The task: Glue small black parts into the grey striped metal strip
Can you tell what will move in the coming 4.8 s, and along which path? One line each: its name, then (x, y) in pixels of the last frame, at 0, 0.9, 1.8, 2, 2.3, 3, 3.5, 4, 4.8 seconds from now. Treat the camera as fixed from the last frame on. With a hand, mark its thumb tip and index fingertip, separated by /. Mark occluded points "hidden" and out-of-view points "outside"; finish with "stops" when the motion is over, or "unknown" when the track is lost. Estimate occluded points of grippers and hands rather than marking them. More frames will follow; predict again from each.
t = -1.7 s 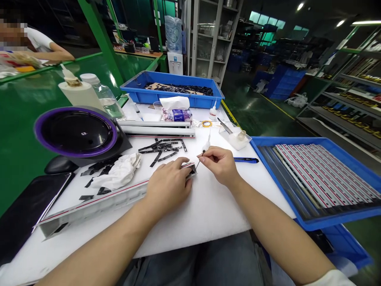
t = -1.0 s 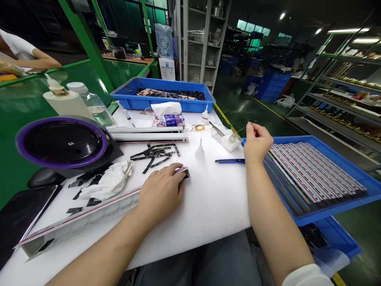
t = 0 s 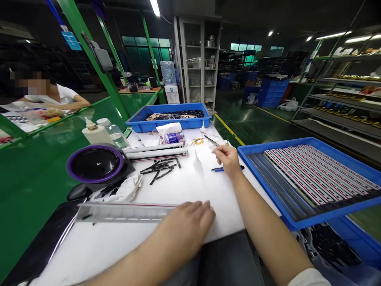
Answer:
grey metal strip with red stripe: (143, 214) (200, 173) (171, 201) (170, 201) (167, 196) (156, 198) stops
small black plastic part: hidden hidden hidden hidden hidden (201, 175) (215, 154) (196, 166) (200, 172)
left hand: (203, 223)/(210, 218) (185, 209)/(174, 171) (168, 185)/(170, 182) (166, 174)/(163, 177) (167, 172)/(167, 174) (197, 179)/(200, 181) (184, 161)/(184, 159) (188, 166)/(186, 168) (198, 175)/(199, 175)
right hand: (215, 152)/(212, 155) (197, 197)/(185, 174) (192, 178)/(190, 177) (200, 207)/(188, 185) (198, 195)/(188, 184) (199, 169)/(202, 173) (215, 154)/(217, 156) (199, 167)/(198, 167) unknown

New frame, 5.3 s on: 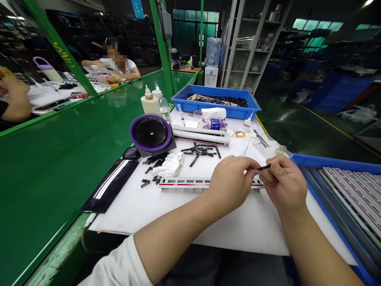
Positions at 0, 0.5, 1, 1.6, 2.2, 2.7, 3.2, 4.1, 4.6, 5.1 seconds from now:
grey metal strip with red stripe: (207, 184) (207, 184) (202, 185) (201, 182) (191, 183) (192, 182) (192, 183) (192, 180) (198, 178) (202, 175)
white glue squeeze bottle: (244, 153) (244, 153) (244, 153) (244, 153) (244, 153) (244, 153) (244, 153) (244, 153) (247, 153) (286, 141)
small black plastic part: (264, 168) (288, 163) (262, 194) (256, 183) (248, 178) (249, 180) (249, 179) (248, 179) (244, 177) (245, 176)
left hand: (255, 172)/(257, 172) (159, 161)/(158, 163) (236, 208)/(243, 191) (242, 185)/(248, 181) (237, 185)/(240, 184) (241, 185)/(249, 181) (242, 185)/(248, 180) (241, 185)/(248, 182) (237, 182)/(244, 181) (236, 181)/(246, 182)
right hand: (272, 164)/(271, 168) (294, 160)/(291, 161) (269, 201)/(265, 199) (261, 190)/(256, 187) (267, 193)/(259, 183) (257, 195)/(249, 185) (257, 194)/(250, 184) (270, 188)/(265, 181) (241, 158)/(244, 142) (275, 142)/(271, 132)

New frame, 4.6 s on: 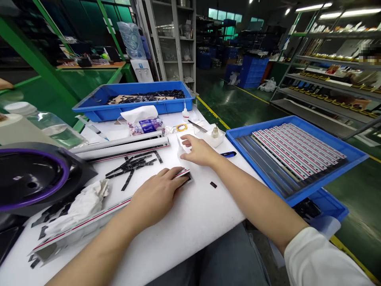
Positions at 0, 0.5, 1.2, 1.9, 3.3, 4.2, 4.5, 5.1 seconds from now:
white glue squeeze bottle: (183, 150) (199, 130) (213, 154) (206, 160) (205, 160) (208, 159) (220, 138) (190, 153)
right hand: (181, 157)/(180, 139) (195, 133)/(191, 123) (206, 149)/(204, 159) (196, 158)/(199, 167) (195, 157)/(198, 166) (199, 155)/(201, 164) (222, 133)/(214, 139) (188, 158)/(187, 151)

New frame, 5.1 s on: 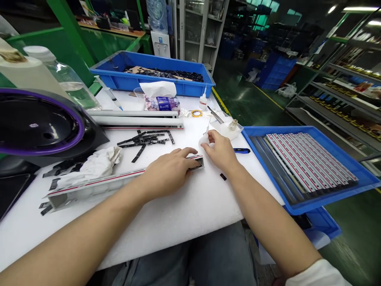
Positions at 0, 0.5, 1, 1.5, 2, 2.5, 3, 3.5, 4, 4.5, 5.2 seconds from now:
thin applicator stick: hidden (235, 122) (239, 119) (219, 142) (206, 146) (206, 147) (250, 114) (233, 115) hidden hidden hidden
left hand: (190, 169)/(200, 167) (189, 169)/(199, 168) (190, 169)/(200, 169) (188, 169)/(199, 169) (190, 169)/(200, 168) (189, 169)/(200, 168) (188, 169)/(199, 168) (190, 168)/(200, 167) (193, 168)/(202, 165) stops
right hand: (202, 145)/(202, 138) (239, 116)/(241, 115) (240, 114)/(239, 116) (225, 132)/(231, 137) (200, 150)/(209, 154) (201, 149)/(211, 153) (262, 107)/(261, 113) (237, 116)/(238, 114) (245, 133)/(240, 130) (235, 176)/(228, 172) (235, 175)/(229, 175)

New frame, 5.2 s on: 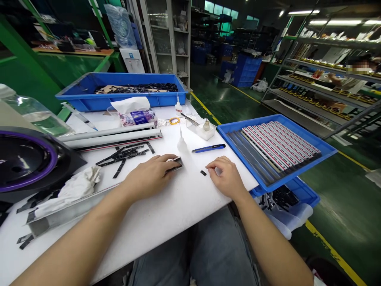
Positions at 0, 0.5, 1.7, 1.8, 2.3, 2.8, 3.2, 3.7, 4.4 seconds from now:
grey metal strip with red stripe: (107, 195) (98, 194) (151, 189) (146, 191) (139, 193) (147, 186) (142, 189) (147, 190) (152, 188)
white glue squeeze bottle: (182, 145) (182, 145) (182, 145) (182, 145) (182, 145) (183, 145) (100, 136) (113, 161) (91, 200)
small black plastic part: (178, 163) (179, 158) (199, 169) (191, 172) (183, 178) (184, 176) stops
left hand: (174, 170)/(182, 166) (178, 166)/(180, 162) (85, 237)/(87, 202) (85, 234)/(86, 201) (73, 237)/(89, 219) (77, 227)/(89, 217) (91, 223)/(89, 217) (94, 220)/(88, 220) (94, 221)/(90, 215)
right hand: (212, 170)/(206, 170) (213, 172)/(205, 170) (143, 215)/(134, 219) (100, 234)/(92, 240) (120, 216)/(102, 219) (180, 152)/(181, 135) (84, 144)/(84, 113) (95, 152)/(97, 167) (46, 215)/(66, 219)

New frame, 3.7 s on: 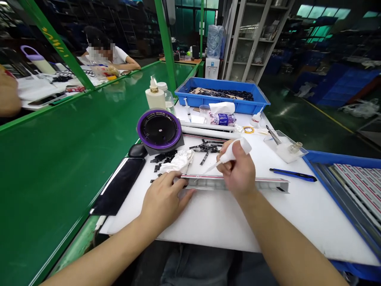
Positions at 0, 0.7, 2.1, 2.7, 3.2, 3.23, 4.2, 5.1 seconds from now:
grey metal strip with red stripe: (231, 184) (236, 185) (236, 184) (236, 184) (237, 184) (237, 184) (232, 184) (222, 184)
white glue squeeze bottle: (233, 152) (208, 175) (207, 175) (208, 174) (209, 173) (209, 173) (243, 151) (247, 150)
right hand: (236, 142)/(224, 153) (194, 174)/(196, 182) (194, 173)/(200, 184) (196, 172)/(202, 184) (195, 174)/(204, 185) (195, 174)/(204, 185) (244, 147)/(229, 151) (244, 155)/(248, 148)

